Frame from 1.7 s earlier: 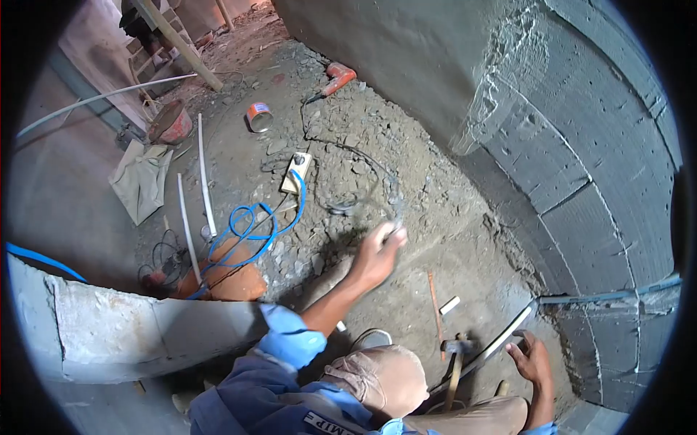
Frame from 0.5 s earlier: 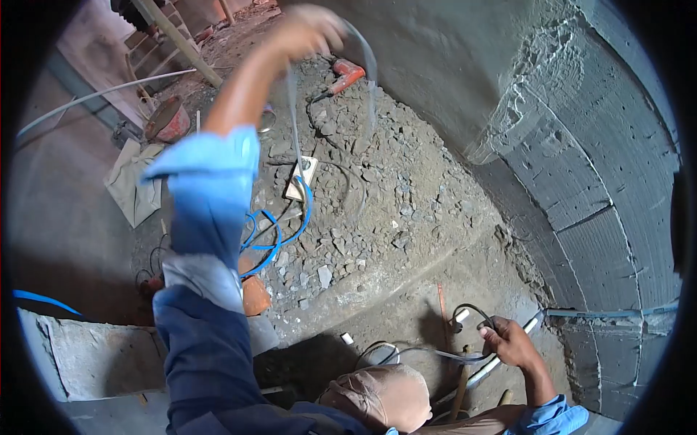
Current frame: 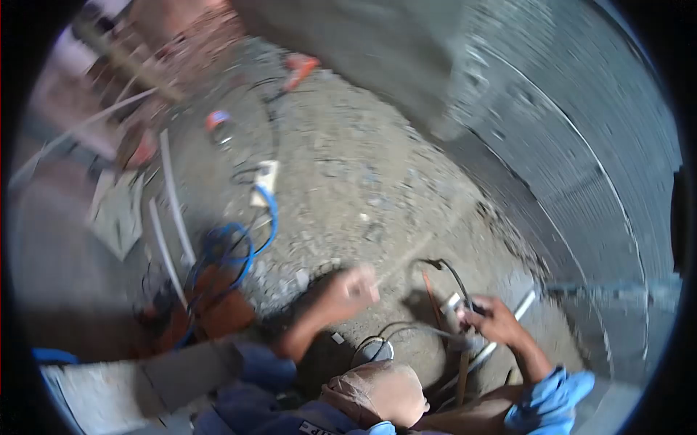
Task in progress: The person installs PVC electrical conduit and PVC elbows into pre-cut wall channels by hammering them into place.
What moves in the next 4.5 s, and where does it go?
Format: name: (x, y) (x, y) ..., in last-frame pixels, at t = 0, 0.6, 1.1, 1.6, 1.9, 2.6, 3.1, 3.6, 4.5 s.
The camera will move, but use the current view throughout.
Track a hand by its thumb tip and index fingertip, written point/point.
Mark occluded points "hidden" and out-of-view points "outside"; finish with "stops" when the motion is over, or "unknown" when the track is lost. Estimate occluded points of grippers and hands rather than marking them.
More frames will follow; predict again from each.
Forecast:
grey and black hammer power cord: (430, 328) (409, 325) outside outside outside outside outside outside outside
left hand: (374, 294)/(371, 270) (399, 337)/(397, 333) (455, 336)/(450, 332) (422, 411)/(409, 403) outside outside outside outside outside
right hand: (460, 313)/(462, 317) (538, 339)/(540, 325) outside unknown

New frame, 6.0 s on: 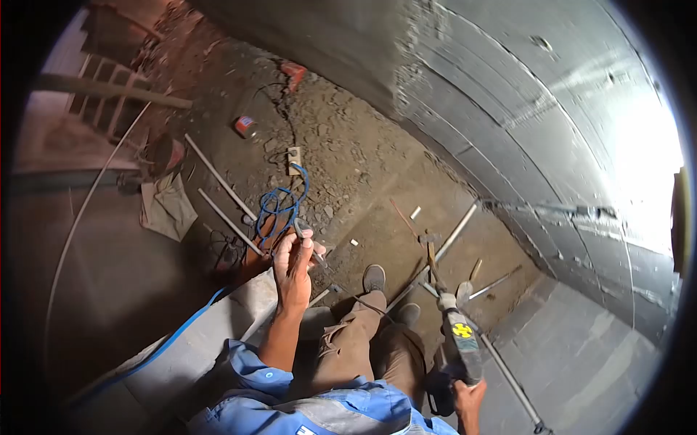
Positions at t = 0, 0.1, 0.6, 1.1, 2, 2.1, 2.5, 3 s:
grey demolition hammer with yellow sticker: (460, 343) (453, 322) (434, 220) (365, 137) (149, 63) (143, 61) (136, 61) (130, 80)
grey and black hammer power cord: (325, 266) (296, 248) (226, 203) (177, 183) (201, 119) (200, 116) (193, 113) (200, 127)
left hand: (307, 239)/(311, 233) (275, 230)/(277, 220) (171, 215)/(170, 208) (146, 181)/(152, 182) (252, 151)/(256, 163) (263, 128)/(272, 140) (225, 126)/(237, 135) (215, 111)/(229, 122)
right hand: (457, 380)/(464, 367) (452, 365)/(464, 348) (435, 256)/(443, 243) (316, 127)/(326, 123) (192, 50)/(195, 50) (186, 49)/(189, 50) (174, 61)/(178, 58) (182, 67)/(182, 68)

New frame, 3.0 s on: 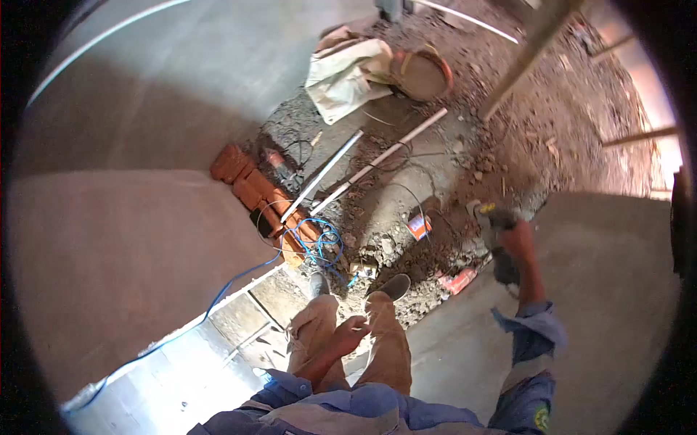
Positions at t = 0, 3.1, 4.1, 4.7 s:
grey demolition hammer with yellow sticker: (495, 231) (249, 74) (249, 74) hidden
grey and black hammer power cord: (417, 201) (324, 72) (324, 72) hidden
left hand: (369, 327)/(364, 320) (106, 295)/(97, 298) (335, 377)/(346, 361) (325, 391)/(343, 397)
right hand: (499, 229)/(503, 216) (291, 176)/(290, 166) (412, 228)/(417, 220) (334, 304)/(336, 298)

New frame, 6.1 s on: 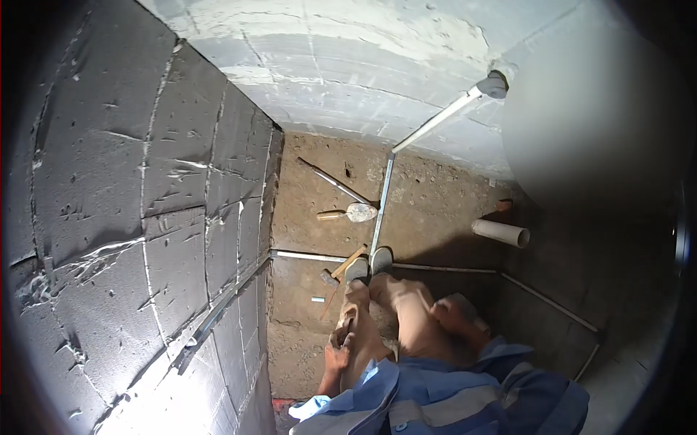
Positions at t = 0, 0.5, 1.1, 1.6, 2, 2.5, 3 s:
left hand: (352, 335)/(343, 330) (361, 285)/(352, 283) (385, 321)/(374, 315) (389, 289)/(380, 287) (374, 299)/(366, 291) (395, 370)/(393, 357) (442, 351)/(444, 340)
right hand: (432, 309)/(435, 309) (473, 240)/(476, 241) (477, 219)/(479, 208) (501, 98)/(499, 74) (499, 94)/(496, 76) (466, 274)/(471, 255) (474, 355)/(473, 351)

